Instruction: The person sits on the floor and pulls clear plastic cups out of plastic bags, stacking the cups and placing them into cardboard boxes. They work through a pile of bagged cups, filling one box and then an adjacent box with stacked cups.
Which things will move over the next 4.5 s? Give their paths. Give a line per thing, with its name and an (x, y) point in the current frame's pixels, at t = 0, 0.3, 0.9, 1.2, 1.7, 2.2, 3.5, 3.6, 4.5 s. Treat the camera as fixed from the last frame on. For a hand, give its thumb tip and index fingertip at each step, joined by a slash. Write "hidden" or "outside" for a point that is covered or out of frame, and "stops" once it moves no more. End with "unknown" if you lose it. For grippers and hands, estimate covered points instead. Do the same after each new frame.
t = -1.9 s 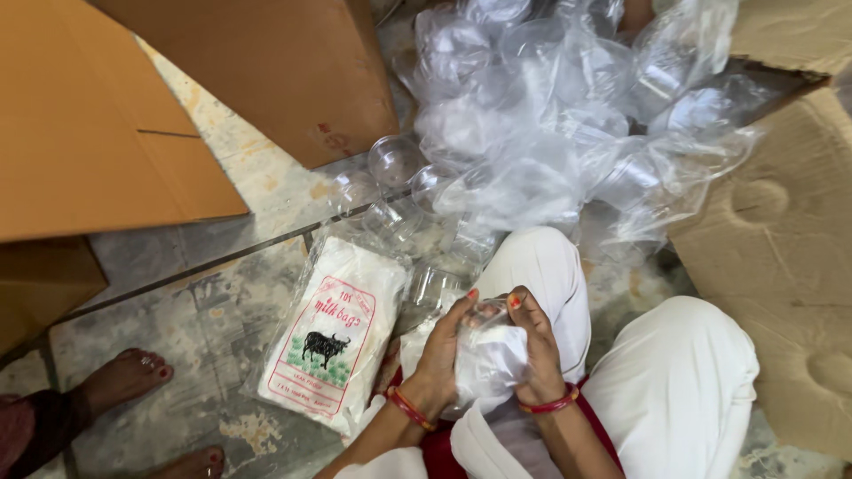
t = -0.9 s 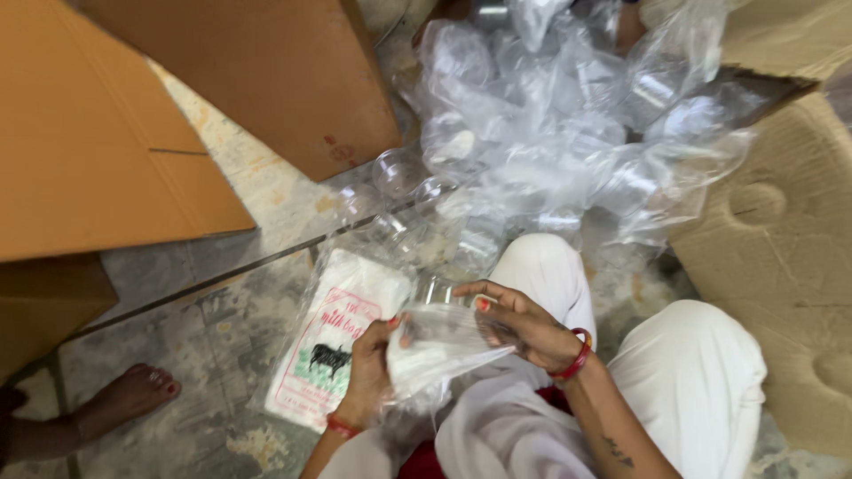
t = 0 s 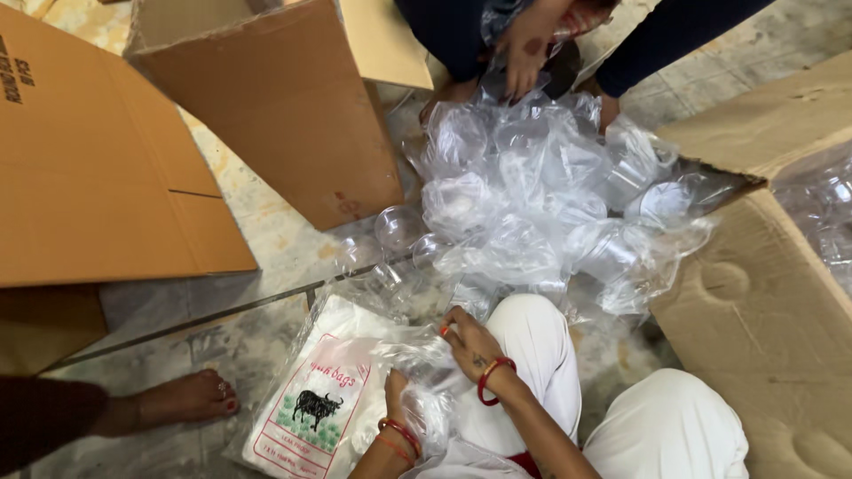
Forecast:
bunch of white plastic bags: (426, 406) (430, 423) (418, 376) (438, 360) (360, 324) (399, 322) (400, 320) (390, 332) (341, 323)
single clear plastic bag: (419, 362) (425, 365) (412, 424) (420, 408) (424, 301) (425, 322) (422, 339) (411, 359) (406, 313)
left hand: (433, 359)/(448, 360) (447, 364)/(462, 367) (458, 333)/(468, 343) (457, 321)/(462, 327) (346, 266)/(354, 255) (415, 297)/(398, 267) (382, 312)/(381, 301) (382, 317)/(368, 300) (377, 382)/(361, 332)
right hand: (446, 329)/(445, 321) (470, 335)/(470, 330) (460, 402)/(431, 397) (462, 405)/(453, 423) (455, 325)/(452, 304) (376, 362)/(401, 279) (416, 327)/(402, 307) (411, 332)/(397, 315) (367, 333)/(349, 332)

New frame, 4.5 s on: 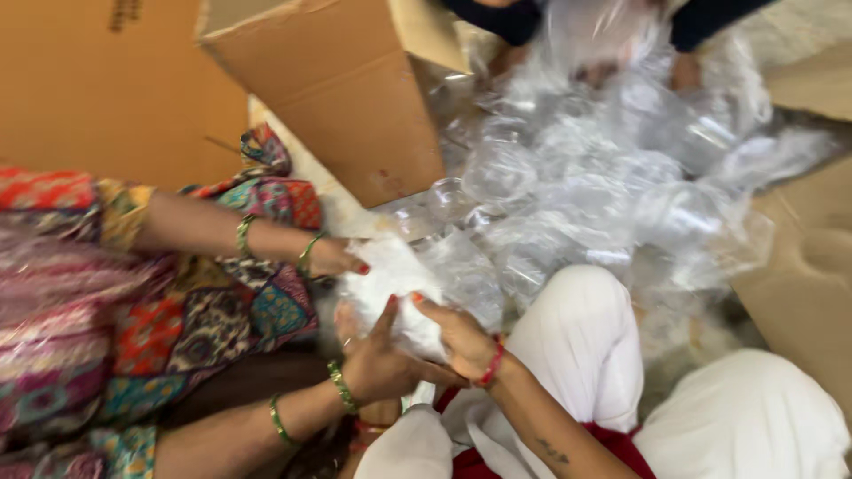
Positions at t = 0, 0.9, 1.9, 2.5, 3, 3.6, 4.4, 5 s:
clear plastic cup: hidden hidden hidden (640, 469) (686, 397) (724, 435) (763, 402) (806, 421)
round clear plastic lid: hidden hidden hidden hidden (724, 468) (756, 468) outside outside
left hand: (431, 345)/(416, 298) (594, 394)/(606, 392) outside outside/(665, 464) (659, 418)/(715, 368) (712, 465)/(753, 405) (771, 371)/(812, 368) (804, 413)/(829, 377)
right hand: (421, 300)/(405, 299) outside outside (726, 459)/(782, 425) (676, 460)/(765, 455) outside/(781, 432) outside outside

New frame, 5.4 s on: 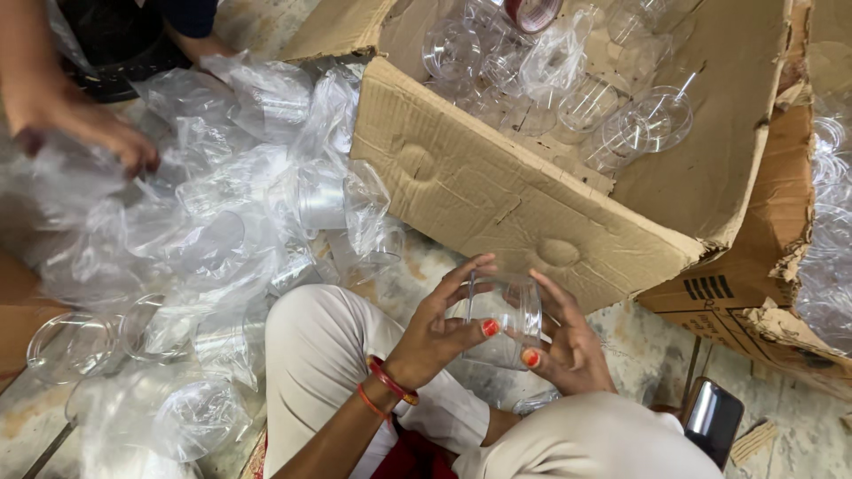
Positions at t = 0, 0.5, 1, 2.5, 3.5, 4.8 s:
clear plastic cup: (498, 314) (497, 314) (519, 267) hidden hidden hidden
round clear plastic lid: (531, 319) (531, 315) (595, 256) (843, 222) (642, 286) (622, 318)
clear plastic cup: hidden hidden hidden (638, 138) (595, 277) (601, 317)
left hand: (494, 332)/(489, 258) (495, 325)/(486, 264) (525, 274)/(493, 199) (648, 113)/(633, 96) (611, 309)/(570, 216) (615, 351)/(613, 299)
right hand: (522, 354)/(537, 276) (529, 342)/(526, 273) (627, 305)/(588, 203) (774, 202)/outside (621, 332)/(620, 228) (655, 304)/(584, 258)

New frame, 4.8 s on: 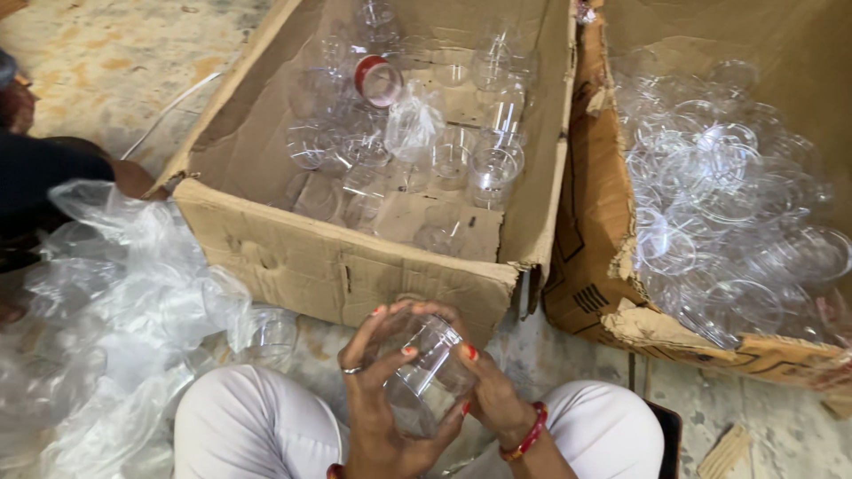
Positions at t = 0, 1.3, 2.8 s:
round clear plastic lid: (446, 362) (444, 370) (417, 425)
clear plastic cup: (423, 366) (396, 383) (389, 438)
left hand: (460, 398)/(407, 348) (405, 436)/(381, 345) outside/(339, 391)
right hand: (464, 340)/(416, 306) (421, 421)/(410, 335) (431, 450)/(430, 358)

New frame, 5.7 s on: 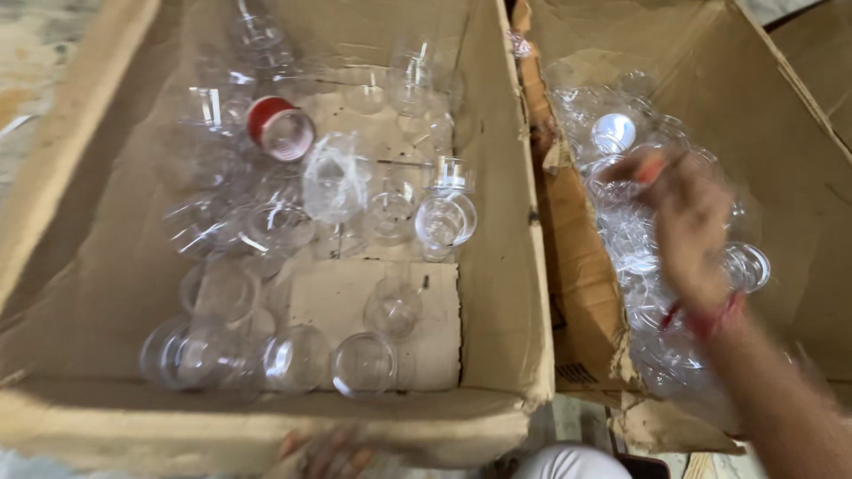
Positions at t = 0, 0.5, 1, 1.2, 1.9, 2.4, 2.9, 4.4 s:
round clear plastic lid: hidden hidden hidden (698, 315) outside outside outside outside
right hand: (669, 181)/(636, 198) (656, 240)/(695, 222) (616, 338)/(616, 282) (660, 343)/(688, 273) outside outside outside outside

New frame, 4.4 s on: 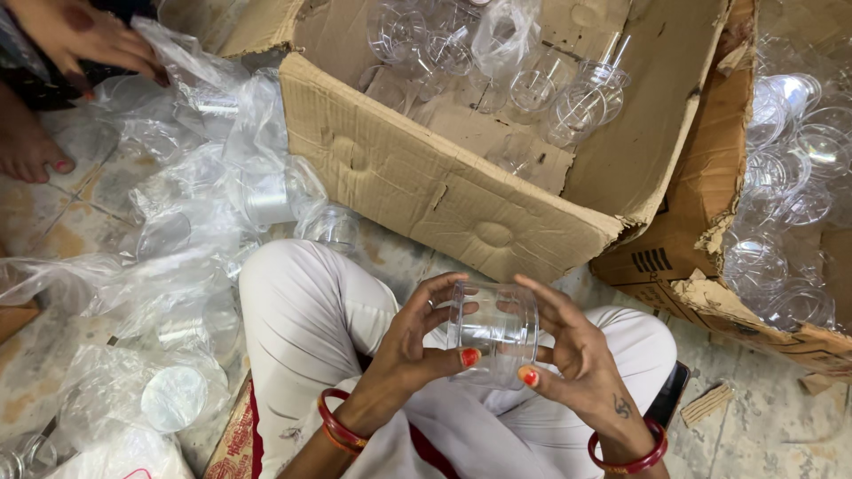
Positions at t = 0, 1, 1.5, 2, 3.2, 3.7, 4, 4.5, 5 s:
clear plastic cup: (490, 333) (376, 322) hidden hidden hidden hidden hidden hidden hidden
round clear plastic lid: (528, 335) (402, 300) hidden hidden hidden hidden hidden hidden hidden
clear plastic cup: hidden hidden hidden (562, 98) (494, 124) (498, 124) (498, 126) (496, 125) (489, 251)
round clear plastic lid: hidden hidden hidden hidden hidden hidden hidden (793, 237) (530, 277)
left hand: (474, 361)/(466, 279) (349, 371)/(317, 305) (104, 474)/outside (217, 231)/(168, 224) (520, 154)/(499, 71) (519, 153)/(497, 73) (516, 156)/(502, 71) (507, 144)/(489, 68) (491, 280)/(485, 204)
right hand: (526, 376)/(522, 282) (425, 305)/(417, 264) (478, 343)/(469, 313) (547, 111)/(550, 94) (761, 113)/(727, 112) (721, 185)/(727, 203) (697, 230)/(734, 241) (763, 236)/(789, 238) (521, 323)/(540, 274)

